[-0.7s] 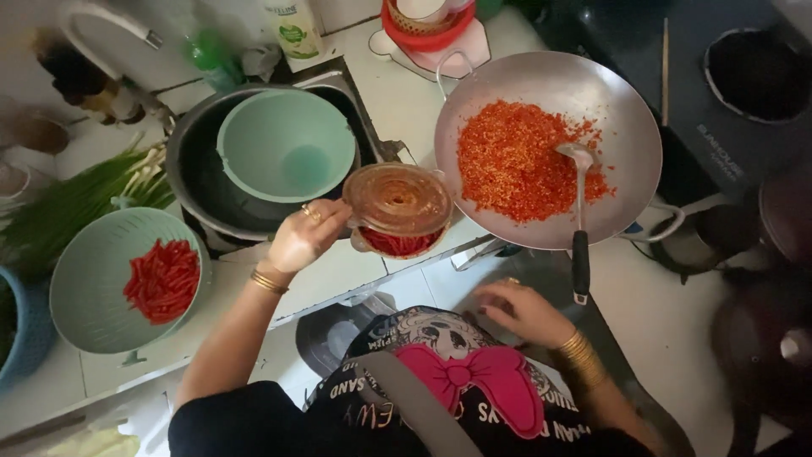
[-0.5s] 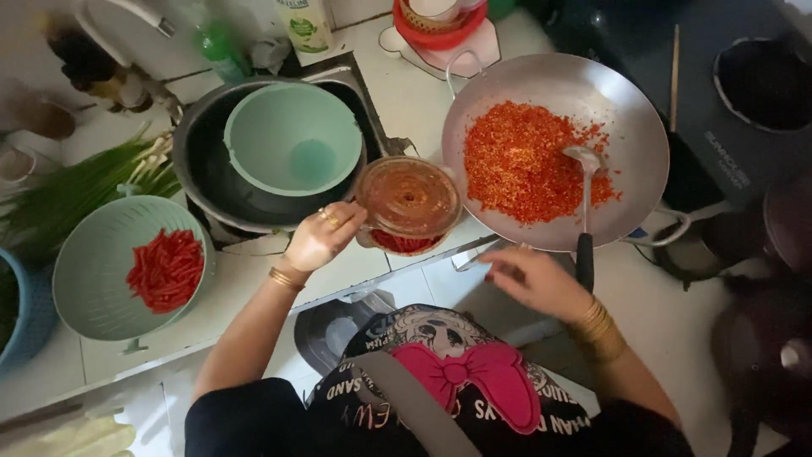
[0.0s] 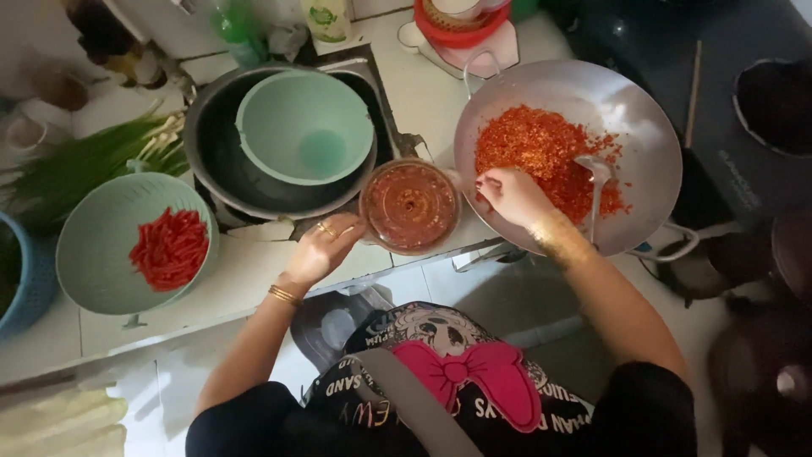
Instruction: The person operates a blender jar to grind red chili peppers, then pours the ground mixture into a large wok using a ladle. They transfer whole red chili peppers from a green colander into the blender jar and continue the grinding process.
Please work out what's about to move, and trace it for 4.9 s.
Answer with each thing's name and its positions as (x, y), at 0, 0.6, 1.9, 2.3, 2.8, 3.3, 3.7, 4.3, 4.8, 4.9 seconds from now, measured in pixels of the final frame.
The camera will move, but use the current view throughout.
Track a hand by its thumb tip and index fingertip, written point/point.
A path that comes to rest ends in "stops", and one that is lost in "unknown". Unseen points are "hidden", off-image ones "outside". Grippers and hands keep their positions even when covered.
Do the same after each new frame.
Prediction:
clear round blender lid: (410, 204) (408, 235) stops
steel and black blender motor: (721, 261) (721, 261) (721, 261) (720, 264) (724, 318) (733, 429) (421, 247) (383, 206) stops
left hand: (354, 231)/(364, 226) (360, 227)/(363, 234) (334, 229)/(335, 237) (349, 219)/(350, 227) (324, 209)/(326, 213) (306, 216)/(304, 208) (354, 242)/(351, 219) (392, 237)/(372, 170) (400, 238)/(377, 176) (405, 243)/(376, 181)
right hand: (479, 188)/(479, 182) (462, 174)/(464, 165) (604, 198)/(617, 167) (702, 264)/(754, 237) unknown

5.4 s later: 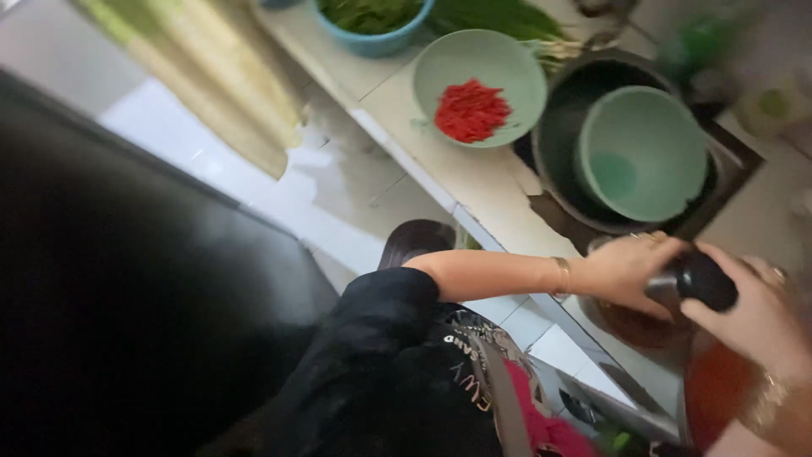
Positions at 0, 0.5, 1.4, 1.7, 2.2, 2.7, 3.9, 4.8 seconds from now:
steel and black blender motor: (689, 283) (709, 308) (707, 312) (704, 320) (705, 323) (704, 313) (737, 319) (704, 304)
left hand: (669, 322)/(686, 252) (662, 338)/(712, 282) (684, 357)/(714, 272) (689, 368)/(717, 288) (682, 370)/(706, 294) (691, 352)/(716, 276) (681, 325)/(751, 273) (694, 300)/(754, 257)
right hand: (689, 308)/(699, 246) (736, 297)/(756, 277) (737, 306)/(722, 281) (727, 318)/(724, 299) (727, 333)/(730, 299) (717, 336)/(723, 305) (728, 288)/(737, 270) (745, 278)/(778, 257)

